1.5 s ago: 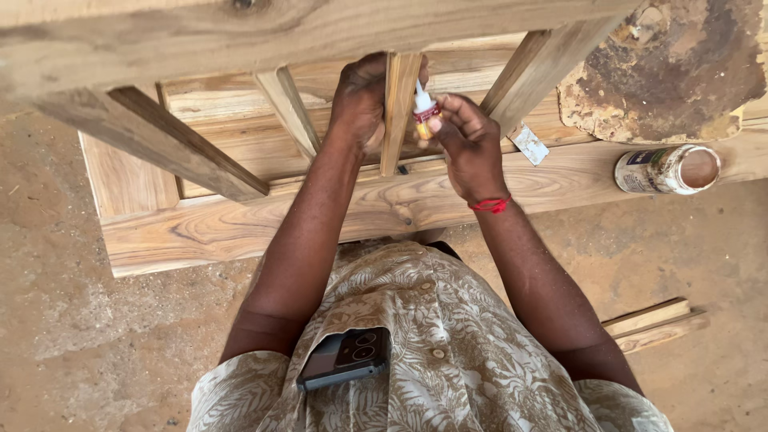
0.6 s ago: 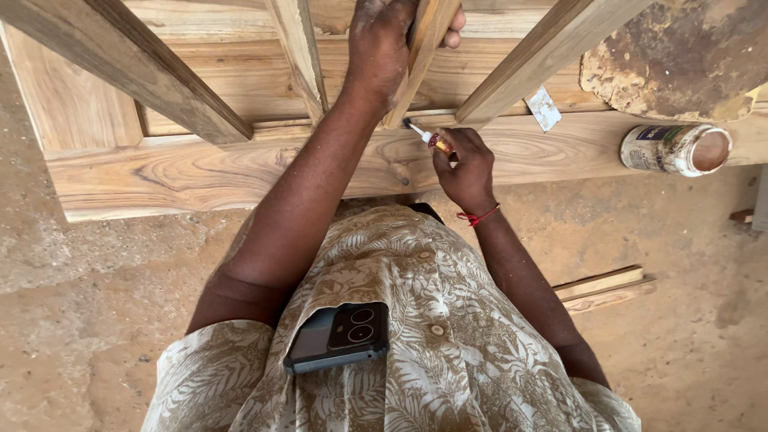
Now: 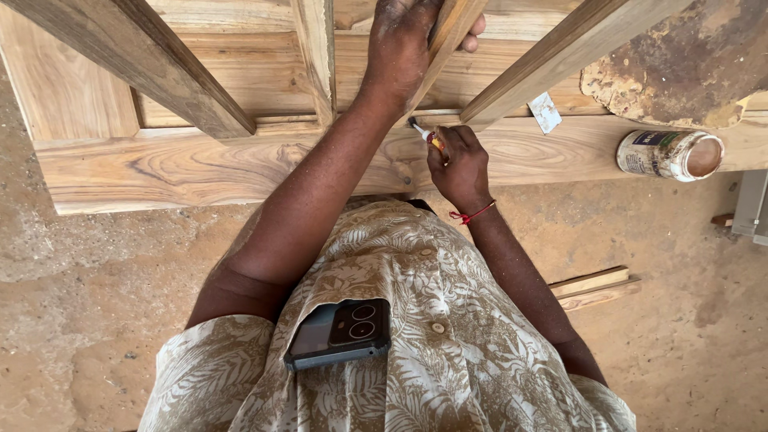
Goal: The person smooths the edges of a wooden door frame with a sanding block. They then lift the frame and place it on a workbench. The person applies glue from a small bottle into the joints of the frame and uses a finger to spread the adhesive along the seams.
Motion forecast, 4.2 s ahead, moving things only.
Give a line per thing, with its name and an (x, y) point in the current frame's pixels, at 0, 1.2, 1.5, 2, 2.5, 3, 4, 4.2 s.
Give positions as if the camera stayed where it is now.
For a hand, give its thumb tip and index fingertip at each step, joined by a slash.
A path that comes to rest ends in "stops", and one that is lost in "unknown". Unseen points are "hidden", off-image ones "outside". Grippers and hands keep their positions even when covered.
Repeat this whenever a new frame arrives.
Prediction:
small glue bottle with white nozzle: (434, 140) (495, 165) (548, 167) (551, 144) stops
open white plastic jar: (670, 155) (670, 155) (670, 155) (670, 155) (688, 137) (715, 67) (729, 58) (739, 56)
wooden door frame with crossbars: (372, 30) (384, 29) (359, 41) (326, 69) (309, 53) (350, 50) (254, 129) (255, 133)
left hand: outside/(468, 5) (434, 3)/outside (376, 7)/(403, 18) (290, 44)/(332, 64) (258, 27)/(318, 38) (328, 33)/(345, 21) (206, 67)/(234, 61) (207, 70)/(241, 76)
right hand: (434, 147)/(438, 128) (488, 175)/(499, 160) (537, 168)/(549, 165) (593, 183)/(611, 184) (630, 143)/(701, 135) (645, 76)/(721, 35) (652, 81)/(711, 45) (663, 73)/(721, 41)

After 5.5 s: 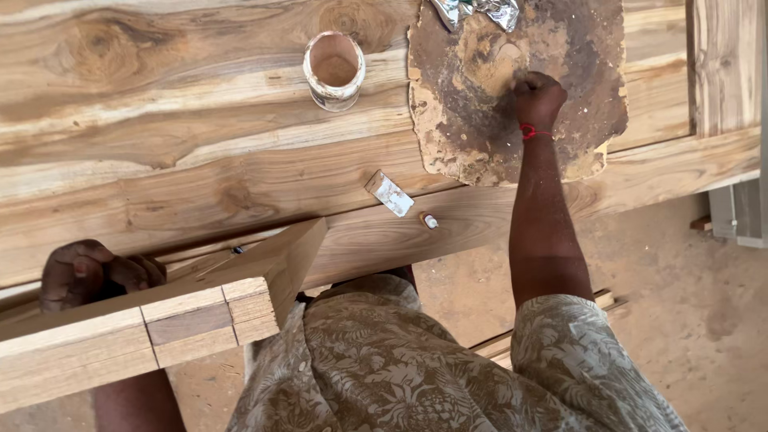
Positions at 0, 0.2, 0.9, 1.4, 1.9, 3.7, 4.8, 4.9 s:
wooden door frame with crossbars: (132, 324) (141, 309) (88, 246) (170, 209) (194, 205) (231, 190) (189, 208) (188, 207)
left hand: (79, 267)/(107, 266) (92, 254)/(113, 257) (88, 221)/(119, 207) (201, 166)/(224, 167) (211, 161)/(228, 163) (249, 147)/(251, 149) (202, 164)/(223, 168) (197, 163)/(221, 169)
right hand: (521, 81)/(522, 75) (512, 85)/(521, 78) (427, 192)/(422, 186) (249, 250)/(245, 249) (257, 243)/(261, 248) (259, 250)/(262, 246) (250, 251)/(230, 242) (256, 250)/(236, 242)

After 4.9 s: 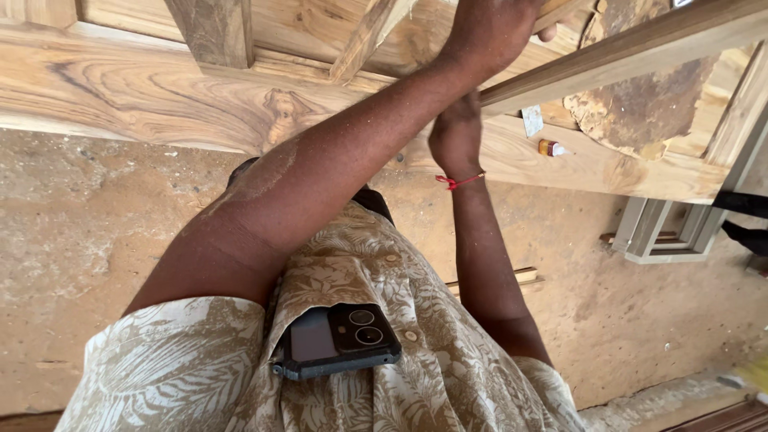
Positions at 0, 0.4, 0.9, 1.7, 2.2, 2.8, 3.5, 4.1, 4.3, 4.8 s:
left hand: outside/(542, 10) outside (543, 1)/(530, 37) (533, 9)/(535, 31) outside/(545, 21) outside/(543, 18) outside/(543, 22) outside/(542, 26) outside/(539, 26) outside
right hand: (444, 108)/(434, 87) (449, 119)/(442, 91) (408, 157)/(428, 117) (411, 153)/(434, 115) (436, 132)/(432, 100) (445, 114)/(432, 91) (442, 105)/(439, 76) (449, 119)/(436, 92) (443, 131)/(429, 100) (462, 155)/(469, 130)

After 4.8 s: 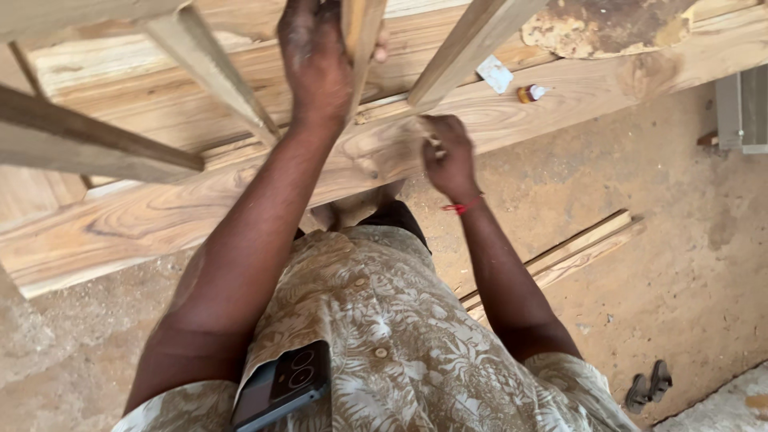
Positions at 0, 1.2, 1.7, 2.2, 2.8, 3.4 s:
small glue bottle with white nozzle: (530, 94) (502, 112) (387, 119) (371, 116) stops
wooden door frame with crossbars: (282, 54) (280, 54) (289, 59) (303, 59) (312, 60) (319, 60)
left hand: outside (341, 4)/(373, 9) outside/(376, 1) outside outside outside
right hand: (430, 143)/(422, 118) (492, 118)/(499, 102) (403, 121)/(396, 100) (400, 112)/(387, 98) stops

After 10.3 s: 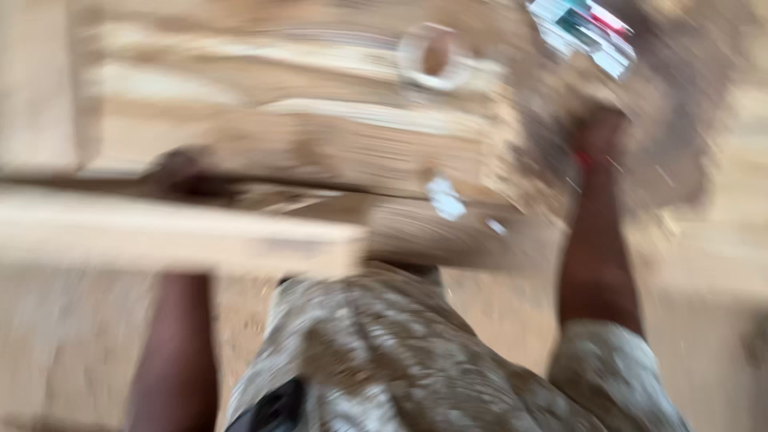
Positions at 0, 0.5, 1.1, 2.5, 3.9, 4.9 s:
wooden door frame with crossbars: (168, 222) (264, 161) (311, 149) (352, 142) (359, 145) (359, 143)
left hand: (273, 146)/(258, 135) (279, 158)/(294, 147) (323, 142)/(341, 137) (355, 136)/(367, 130) (356, 131)/(369, 128) (361, 130)/(371, 126)
right hand: (594, 107)/(596, 109) (516, 57)/(518, 61) (543, 240)/(527, 243) (379, 214)/(384, 213) (381, 209)/(386, 208) (379, 203)/(387, 201)

